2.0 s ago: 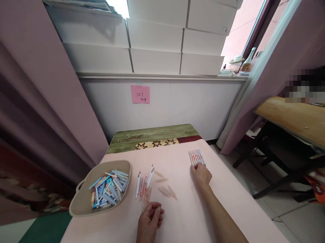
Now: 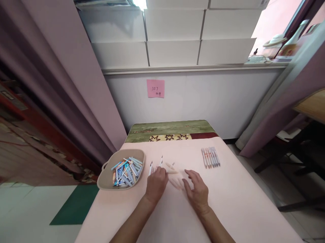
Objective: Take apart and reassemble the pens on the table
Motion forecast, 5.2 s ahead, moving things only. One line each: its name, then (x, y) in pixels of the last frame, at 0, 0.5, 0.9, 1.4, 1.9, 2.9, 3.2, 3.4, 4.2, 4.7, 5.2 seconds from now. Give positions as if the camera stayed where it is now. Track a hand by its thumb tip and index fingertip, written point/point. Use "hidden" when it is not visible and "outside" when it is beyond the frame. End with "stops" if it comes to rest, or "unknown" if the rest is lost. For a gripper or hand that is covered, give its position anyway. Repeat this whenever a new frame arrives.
white pen refill: (170, 167) (207, 183) (203, 175) (180, 173) (177, 172) (178, 205) (169, 195) (169, 197) (155, 195) (151, 192) (149, 199)
translucent pink pen front section: hidden hidden hidden (168, 180) (159, 184) (156, 190) (158, 192) (157, 192) (153, 192) (151, 187) (148, 189)
pale peach pen barrel: (180, 184) (180, 184) (180, 184) (180, 184) (180, 184) (180, 184) (180, 184) (180, 184) (180, 184) (180, 184) (172, 184)
left hand: (165, 173)/(165, 175) (168, 180)/(169, 181) (173, 184)/(176, 186) (174, 184)/(174, 186) (162, 185)/(164, 182) (154, 190)/(160, 189) (156, 195)/(158, 191) (155, 196)/(155, 193) (155, 195)/(158, 190) (151, 189)/(152, 187) (148, 192)/(153, 189)
right hand: (185, 179)/(184, 173) (204, 183)/(202, 177) (205, 182)/(202, 183) (184, 178)/(184, 183) (182, 177)/(182, 182) (178, 189)/(177, 191) (170, 196)/(168, 192) (171, 197)/(169, 196) (165, 198)/(159, 191) (177, 186)/(177, 187) (173, 182)/(175, 178)

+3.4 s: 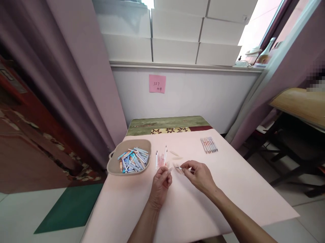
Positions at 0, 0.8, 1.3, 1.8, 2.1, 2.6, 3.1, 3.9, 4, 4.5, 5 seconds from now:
white pen refill: (183, 169) (169, 170) (164, 171) (163, 176) (161, 176) (169, 158) (168, 154) (169, 153) (169, 153) hidden hidden
translucent pink pen front section: (168, 171) (164, 171) (161, 168) (159, 169) (157, 169) (164, 156) (161, 153) stops
pale peach pen barrel: (182, 171) (182, 171) (182, 171) (175, 171) (171, 172) (184, 165) (191, 156) (185, 160) (182, 161) (179, 161) (178, 163)
left hand: (168, 172)/(167, 171) (168, 172)/(169, 169) (161, 170)/(163, 168) (160, 170)/(164, 169) (157, 171)/(162, 170) (166, 158)/(167, 156) (165, 154)/(166, 152) (167, 153)/(168, 152) stops
right hand: (184, 169)/(181, 170) (178, 172)/(172, 167) (185, 166)/(184, 168) (180, 164)/(181, 162) (167, 176)/(170, 161) (184, 164)/(182, 162) (190, 152)/(190, 154) (181, 157)/(183, 157) (180, 157)/(182, 157) (178, 157)/(179, 157) (177, 162)/(179, 158)

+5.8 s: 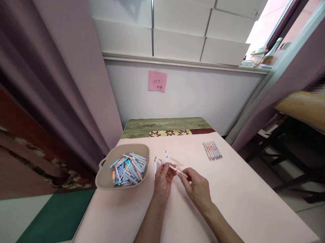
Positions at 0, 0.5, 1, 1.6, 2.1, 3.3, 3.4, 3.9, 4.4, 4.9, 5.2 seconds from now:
pink patterned pen: (206, 151) (206, 151) (206, 151) (206, 151) (206, 151) (206, 151) (206, 151) (206, 147) (222, 147) stops
translucent pink pen front section: (164, 163) (164, 162) (165, 162) (167, 163) (172, 164) hidden hidden hidden hidden hidden hidden
pale peach pen barrel: (180, 173) (179, 171) (177, 170) (182, 175) (182, 178) (205, 148) stops
left hand: (169, 164)/(171, 165) (169, 163)/(170, 164) (170, 164)/(171, 164) (171, 165)/(173, 165) (177, 167)/(179, 167) (186, 171)/(190, 176) stops
right hand: (181, 175)/(183, 176) (180, 174)/(183, 172) (181, 175)/(183, 177) (182, 176)/(184, 179) (183, 177)/(184, 177) (208, 154)/(208, 156) (209, 153)/(209, 155) (209, 154)/(209, 155) (227, 153)/(228, 154) (220, 149)/(220, 152) (208, 155)/(209, 156)

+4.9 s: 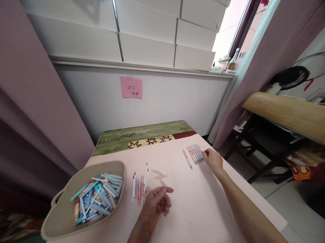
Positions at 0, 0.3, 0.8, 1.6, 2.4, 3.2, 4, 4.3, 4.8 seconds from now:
white pen refill: (146, 180) (146, 180) (146, 180) (146, 180) (145, 181) (174, 171) (173, 176) (173, 179) (151, 190)
translucent pink pen front section: hidden hidden (139, 216) (139, 216) (145, 198) (152, 177) (150, 176) (145, 184) (136, 195)
left hand: (167, 188)/(172, 191) (166, 190)/(172, 192) (168, 191)/(174, 194) (145, 229)/(143, 235) (147, 209)/(146, 210) (158, 196)/(160, 198) (148, 184)/(146, 180) (146, 187)/(145, 183) (144, 193)/(142, 190)
right hand: (201, 154)/(203, 156) (191, 162)/(192, 162) (193, 161)/(194, 161) (156, 181)/(155, 183) (147, 180)/(149, 182) (174, 174)/(174, 177) (170, 181)/(167, 178) (170, 183)/(167, 181) (158, 191)/(155, 179)

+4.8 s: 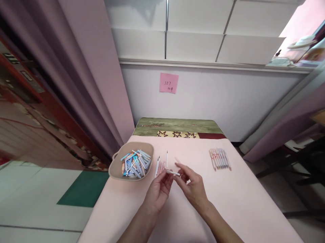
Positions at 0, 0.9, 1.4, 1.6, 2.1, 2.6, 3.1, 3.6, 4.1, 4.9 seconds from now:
white pen refill: (173, 173) (160, 166) (174, 162) (174, 162) (177, 160) hidden hidden hidden hidden hidden
translucent pink pen front section: (167, 171) (155, 165) (172, 158) (172, 158) (174, 155) (176, 152) (179, 154) stops
pale peach pen barrel: hidden (180, 168) (192, 166) (192, 165) (189, 165) (188, 167) (186, 169) (182, 167) (184, 169) (185, 170)
left hand: (166, 172)/(165, 170) (155, 166)/(155, 164) (166, 159)/(167, 159) (167, 159)/(166, 159) (173, 158)/(170, 160) (176, 156)/(173, 157) (176, 158)/(173, 158) stops
right hand: (178, 175)/(176, 166) (181, 171)/(182, 169) (192, 167)/(193, 164) (192, 167)/(194, 164) (189, 166)/(192, 163) (189, 168)/(189, 166) (185, 171)/(186, 166) (186, 170)/(185, 173) (184, 171)/(186, 172) (184, 172)/(186, 173)

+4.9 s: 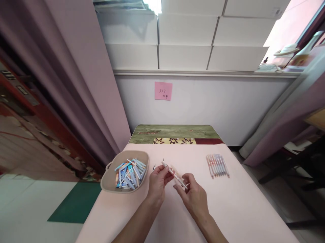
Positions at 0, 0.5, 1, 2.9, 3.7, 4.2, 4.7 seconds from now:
pale peach pen barrel: (179, 180) (176, 177) (183, 174) (208, 162) (206, 169) stops
white pen refill: (162, 165) (162, 165) (162, 165) (162, 165) (164, 166) (180, 179) (163, 184)
left hand: (170, 167)/(169, 168) (171, 167)/(170, 168) (178, 178)/(180, 174) (174, 219)/(177, 220) (167, 191)/(160, 177) (169, 205)/(171, 203) (178, 208)/(179, 204)
right hand: (178, 183)/(181, 183) (181, 181)/(181, 188) (184, 177)/(181, 179) (210, 163)/(211, 164) (168, 169)/(169, 168) (183, 183)/(181, 181) (169, 172)/(169, 174)

